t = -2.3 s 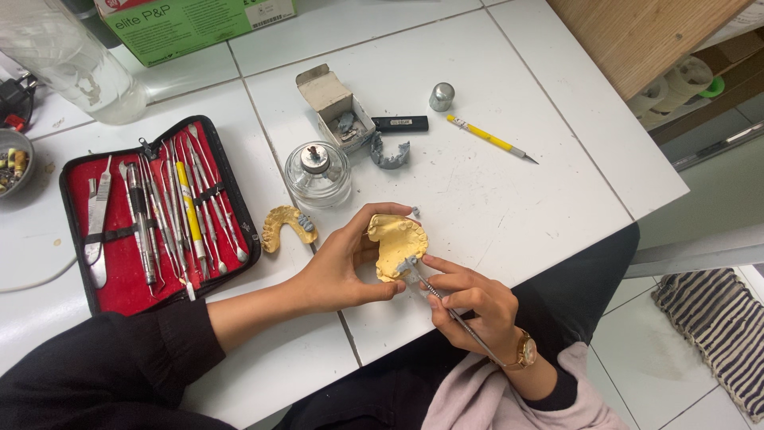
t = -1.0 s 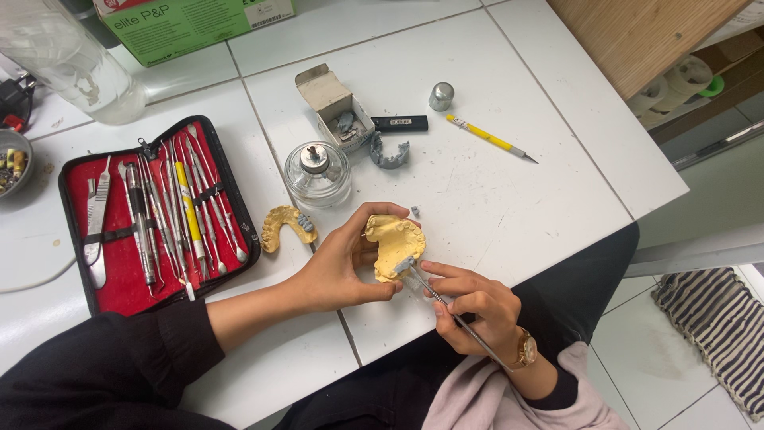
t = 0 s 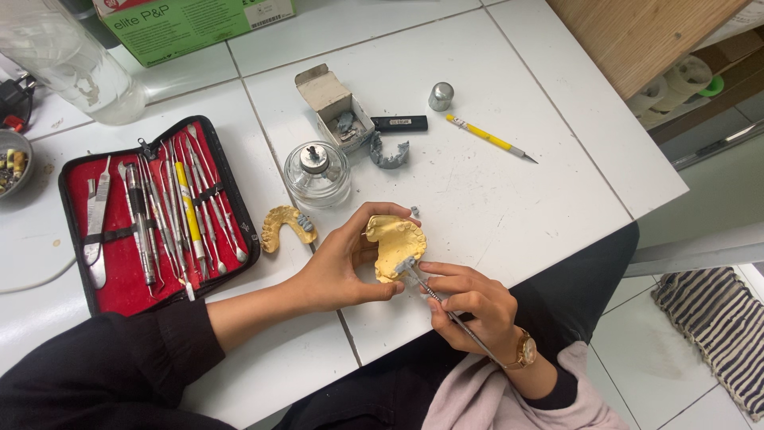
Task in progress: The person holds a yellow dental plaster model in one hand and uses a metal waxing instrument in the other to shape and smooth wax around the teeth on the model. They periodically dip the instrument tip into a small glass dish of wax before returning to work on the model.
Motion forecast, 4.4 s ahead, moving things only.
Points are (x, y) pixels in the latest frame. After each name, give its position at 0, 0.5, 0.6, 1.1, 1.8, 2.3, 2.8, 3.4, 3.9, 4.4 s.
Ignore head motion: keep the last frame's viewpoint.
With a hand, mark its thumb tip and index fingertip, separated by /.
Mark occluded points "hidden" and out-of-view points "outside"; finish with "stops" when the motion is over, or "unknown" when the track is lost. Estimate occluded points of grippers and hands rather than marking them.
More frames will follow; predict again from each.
left hand: (400, 292)/(406, 216) (401, 293)/(409, 215) (403, 293)/(409, 217) (403, 292)/(409, 214) (402, 297)/(421, 212) (399, 298)/(421, 213) (402, 297)/(420, 212) (403, 295)/(419, 208) (403, 286)/(405, 188) (405, 286)/(409, 211)

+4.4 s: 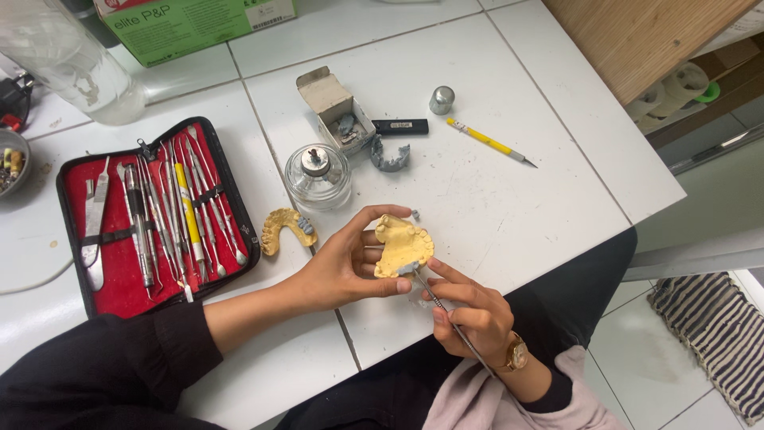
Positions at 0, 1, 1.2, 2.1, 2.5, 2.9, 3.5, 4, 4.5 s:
yellow upper-jaw dental plaster model: (403, 246) (400, 257) (399, 255) (407, 261) (406, 266) (407, 266) (407, 265) (406, 262) (402, 244)
metal waxing instrument: (456, 326) (453, 330) (452, 326) (512, 260) (393, 177) (382, 168) (386, 172) (395, 170) (489, 244)
left hand: (404, 290)/(409, 214) (397, 299)/(402, 228) (397, 298)/(400, 226) (406, 312)/(414, 229) (404, 318)/(412, 236) (406, 318)/(412, 236) (406, 317)/(413, 237) (406, 312)/(412, 232) (407, 296)/(408, 212)
right hand: (433, 300)/(454, 306) (431, 306)/(452, 312) (431, 302)/(452, 307) (493, 248)/(500, 237) (376, 176)/(391, 165) (369, 169)/(381, 157) (369, 173)/(380, 161) (373, 171)/(383, 156) (470, 244)/(465, 236)

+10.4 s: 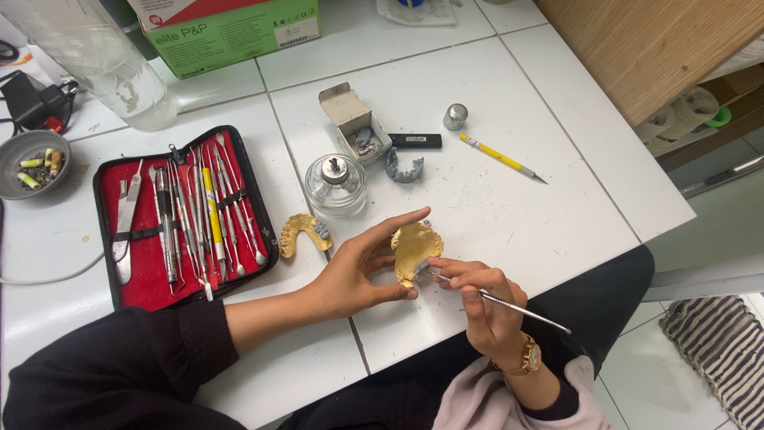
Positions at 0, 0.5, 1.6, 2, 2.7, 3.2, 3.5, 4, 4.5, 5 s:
metal waxing instrument: (497, 300) (489, 303) (463, 328) stops
left hand: (416, 301)/(426, 210) (414, 298)/(424, 211) (409, 293)/(410, 215) stops
right hand: (466, 283)/(456, 279) (456, 284)/(449, 280) (433, 295)/(451, 301) stops

